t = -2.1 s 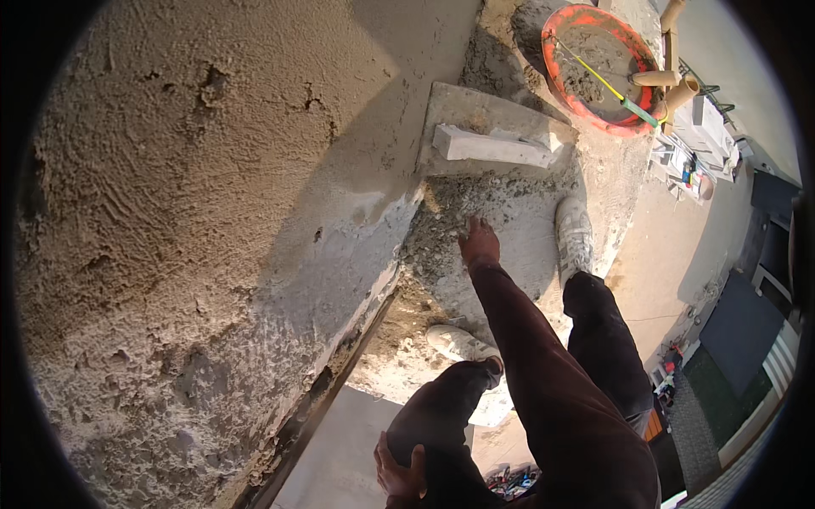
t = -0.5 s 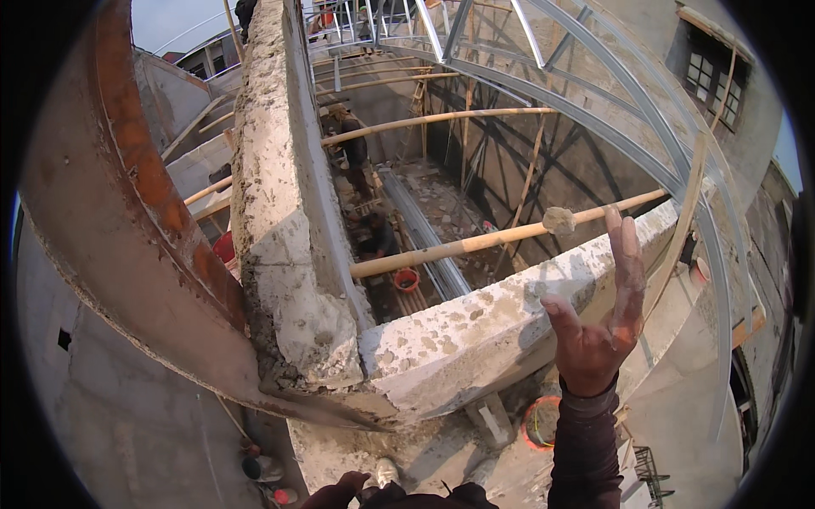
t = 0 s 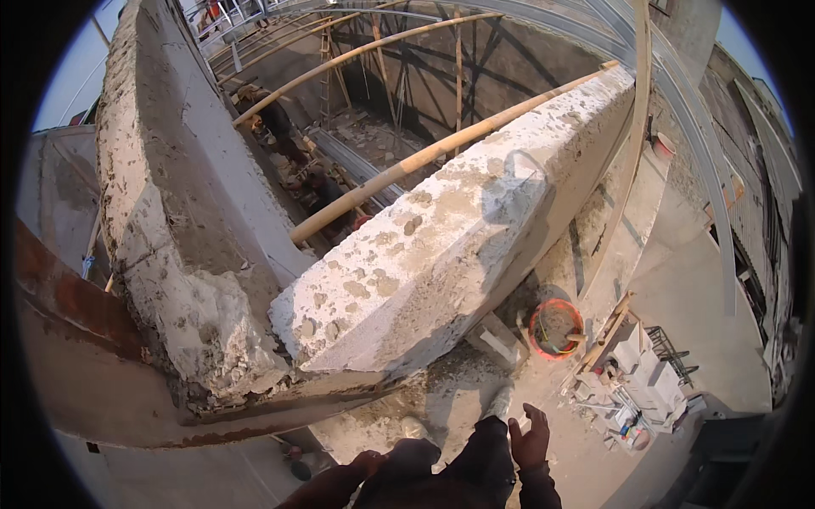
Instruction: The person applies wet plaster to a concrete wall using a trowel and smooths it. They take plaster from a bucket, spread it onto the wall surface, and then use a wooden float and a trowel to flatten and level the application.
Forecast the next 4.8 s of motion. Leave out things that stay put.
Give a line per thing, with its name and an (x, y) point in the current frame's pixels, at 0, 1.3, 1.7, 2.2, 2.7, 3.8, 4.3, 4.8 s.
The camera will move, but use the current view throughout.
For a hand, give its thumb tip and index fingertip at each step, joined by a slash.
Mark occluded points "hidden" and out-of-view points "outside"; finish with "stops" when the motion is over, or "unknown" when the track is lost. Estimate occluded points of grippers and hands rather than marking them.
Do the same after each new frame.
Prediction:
wooden plastering float: (497, 341) (497, 341) (480, 346) (496, 397) (529, 413) (615, 338) (595, 296) (591, 304)
left hand: (389, 462)/(382, 463) (415, 414)/(412, 421) (404, 420)/(405, 424) (413, 426)/(416, 429) (429, 417)/(430, 420) (538, 331)/(534, 331) (548, 395)/(541, 396) (547, 399)/(539, 402)
right hand: (511, 423)/(526, 407) (499, 340)/(480, 340) (498, 345)/(482, 346) (500, 406)/(491, 415) (530, 424)/(520, 426) (613, 355)/(615, 358) (594, 306)/(600, 311) (587, 314)/(590, 317)

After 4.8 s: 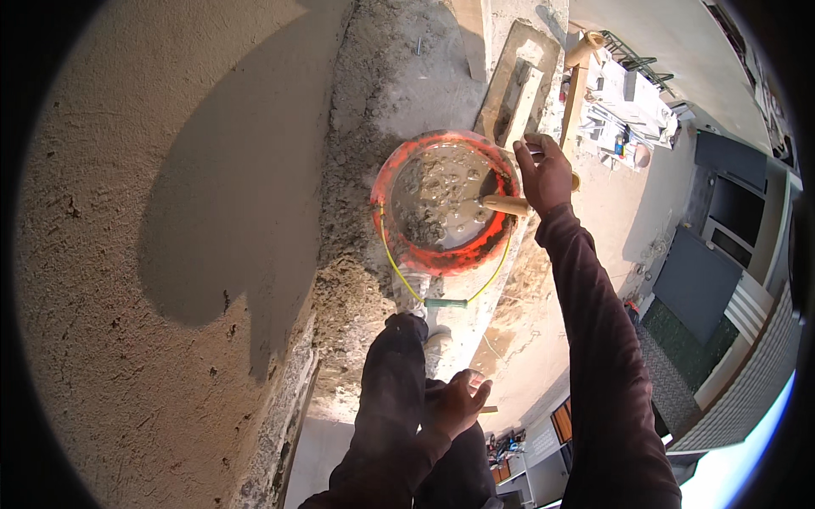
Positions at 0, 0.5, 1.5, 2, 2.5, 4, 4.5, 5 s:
orange plaster bucket: (446, 204) (446, 204) (429, 227) (436, 237) (421, 330) (433, 331) (426, 343) (416, 355)
left hand: (488, 384)/(479, 381) (484, 403)/(475, 402) (476, 398)/(470, 392) (401, 499)/(384, 480) (365, 497)/(361, 488) outside outside outside
right hand: (516, 146)/(527, 141) (453, 214)/(457, 206) (427, 298)/(440, 262) (435, 260)/(465, 249) (427, 343)/(448, 336) (402, 352)/(415, 340) (408, 346)/(421, 333) (445, 350)/(446, 346)

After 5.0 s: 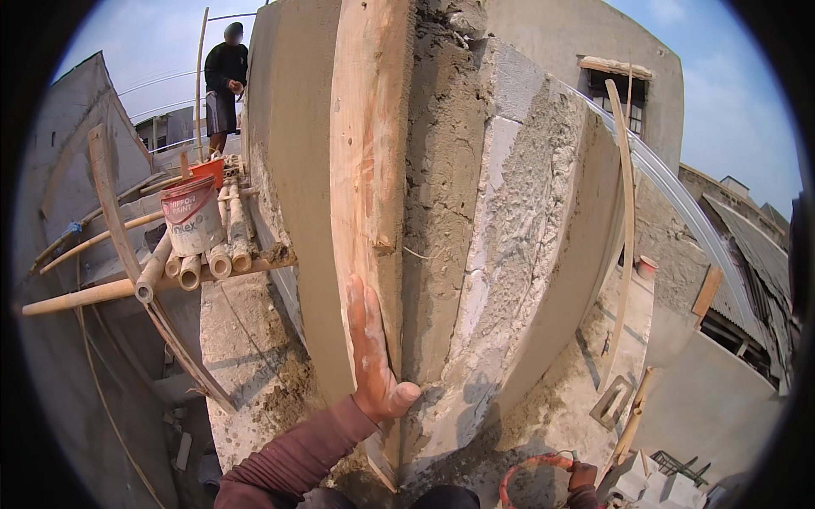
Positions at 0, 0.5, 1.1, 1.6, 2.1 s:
orange plaster bucket: (541, 484) (535, 500) stops
wooden-handled steel trowel: hidden hidden outside (575, 486) outside
left hand: (425, 395)/(357, 289) (414, 371)/(361, 286) (297, 310)/(291, 285) unknown
right hand: (577, 463)/(571, 473) (501, 493)/(504, 495) outside (583, 500)/(590, 495) outside

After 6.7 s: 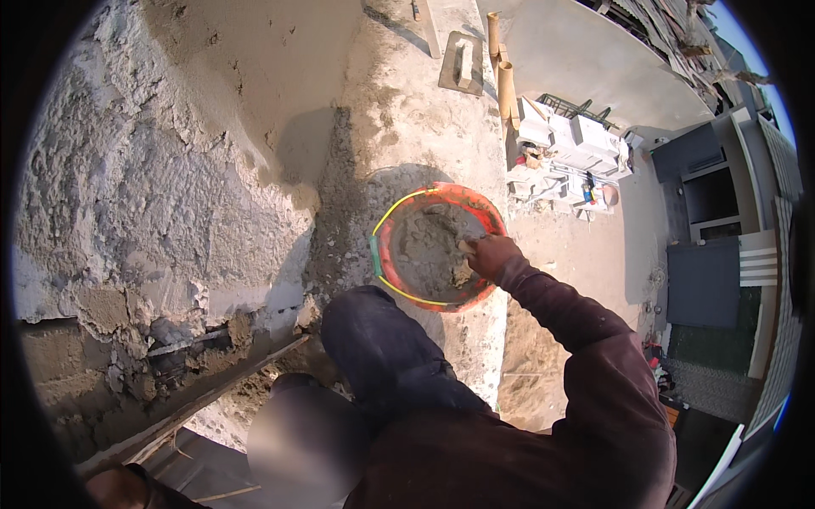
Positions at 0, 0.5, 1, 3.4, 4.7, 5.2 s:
wooden-handled steel trowel: (466, 248) (475, 268) (449, 286) (463, 233) (471, 266) (472, 252)
right hand: (473, 258)/(472, 242) (488, 267)/(492, 262) (449, 274)/(440, 283) (484, 260)/(486, 261) (505, 277)/(484, 286) (488, 271)/(494, 261)

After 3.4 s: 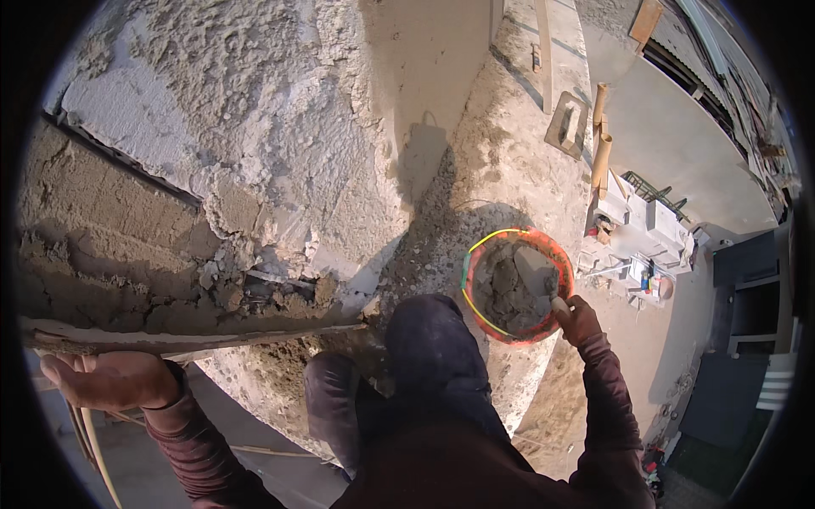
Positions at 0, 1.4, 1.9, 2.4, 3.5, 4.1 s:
wooden-handled steel trowel: (544, 282) (544, 311) (547, 301) (544, 268) hidden (530, 296)
right hand: (554, 311)/(554, 313) (568, 329)/(549, 332) (555, 321)/(561, 315) (555, 287)/(560, 289) (514, 297)/(518, 289) (535, 308)/(543, 301)

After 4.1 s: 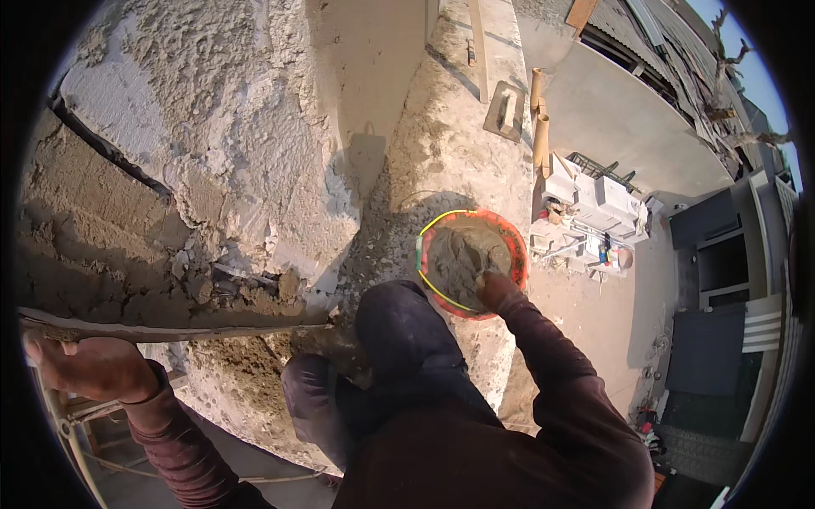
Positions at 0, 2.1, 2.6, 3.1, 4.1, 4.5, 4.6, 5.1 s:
wooden-handled steel trowel: (483, 275) (476, 307) (494, 304) (475, 304) (463, 282) (380, 299) (461, 295) (459, 309)
right hand: (490, 285)/(497, 277) (473, 305)/(473, 311) (492, 304)/(497, 310) (471, 295)/(469, 313) (402, 288)/(417, 294) (373, 350)/(391, 348) (456, 331)/(466, 335) (461, 303)/(454, 322)

